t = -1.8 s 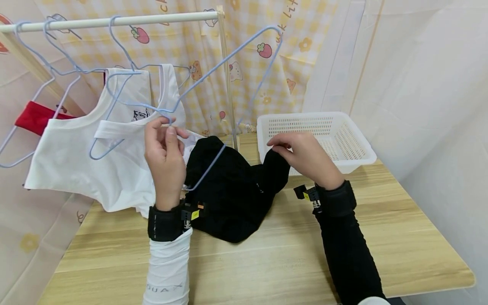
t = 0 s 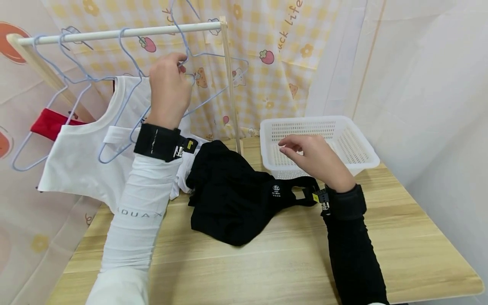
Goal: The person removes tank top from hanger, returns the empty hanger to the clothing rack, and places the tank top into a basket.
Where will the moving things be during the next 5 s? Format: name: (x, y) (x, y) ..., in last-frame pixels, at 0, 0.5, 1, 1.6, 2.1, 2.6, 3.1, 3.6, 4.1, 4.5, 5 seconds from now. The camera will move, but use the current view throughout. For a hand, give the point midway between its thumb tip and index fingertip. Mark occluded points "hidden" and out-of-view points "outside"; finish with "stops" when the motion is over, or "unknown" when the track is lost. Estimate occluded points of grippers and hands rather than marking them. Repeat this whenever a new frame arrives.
black tank top: (236, 194) (236, 194) (236, 194) (236, 194) (236, 194) (236, 194) (236, 202) (233, 201) (234, 207) (237, 205) (257, 162)
blue wire hanger: (192, 80) (203, 90) (209, 89) stops
left hand: (177, 63) (189, 74) (187, 71) (191, 104) (182, 122) (179, 125) (171, 126) (175, 127) (166, 128) stops
right hand: (278, 149) (279, 149) (279, 148) (278, 148) (269, 148) (226, 164) (211, 193) (209, 189) (217, 198) (227, 191) (250, 142)

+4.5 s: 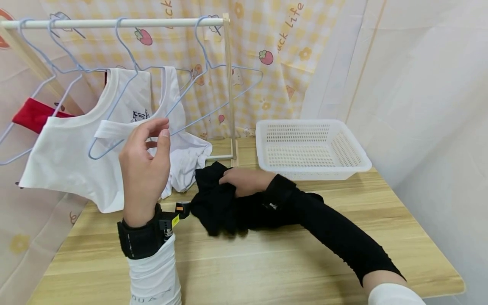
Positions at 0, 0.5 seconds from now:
black tank top: (233, 206) (257, 164)
right hand: (223, 192) (249, 143)

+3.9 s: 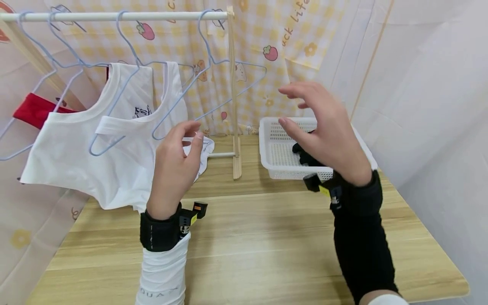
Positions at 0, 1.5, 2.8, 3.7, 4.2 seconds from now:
white tank top: (149, 140) (149, 140) (157, 140) (149, 140) (157, 159)
blue wire hanger: (142, 84) (142, 84) (135, 77) (121, 81) (129, 127)
left hand: (196, 129) (189, 104) (119, 66) (105, 61) (123, 107)
right hand: (279, 103) (296, 126) (300, 128) (303, 128) (304, 128)

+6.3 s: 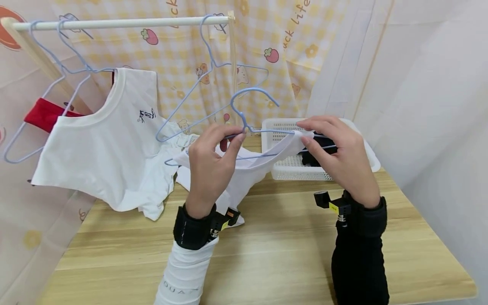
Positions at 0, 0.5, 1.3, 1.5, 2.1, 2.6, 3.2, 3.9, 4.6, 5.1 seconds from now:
white tank top: (244, 171) (243, 172) (242, 170) (243, 173) (245, 186) (242, 190) (237, 190) stops
blue wire hanger: (248, 144) (245, 146) (221, 137) (225, 129) (220, 124) (213, 123) (187, 121) (98, 132) (137, 118) (156, 78)
left hand: (240, 133) (236, 134) (206, 128) (196, 126) (192, 124) (185, 127) (151, 124) (56, 140) (110, 100) (141, 57)
right hand: (298, 133) (290, 139) (337, 119) (340, 116) (286, 137) (258, 156) (262, 161) (273, 154) (278, 151) (280, 151)

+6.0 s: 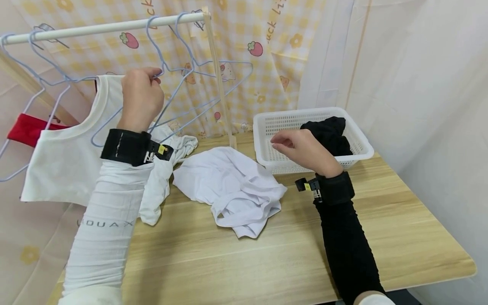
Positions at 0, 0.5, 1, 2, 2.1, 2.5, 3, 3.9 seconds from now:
white tank top: (231, 189) (231, 189) (231, 189) (231, 189) (231, 189) (231, 189) (226, 193) (226, 199)
left hand: (152, 70) (158, 66) (159, 77) (158, 122) (156, 122) (152, 123) stops
right hand: (270, 144) (269, 146) (265, 147) (243, 152) (235, 156) (216, 183) (219, 191) (228, 191)

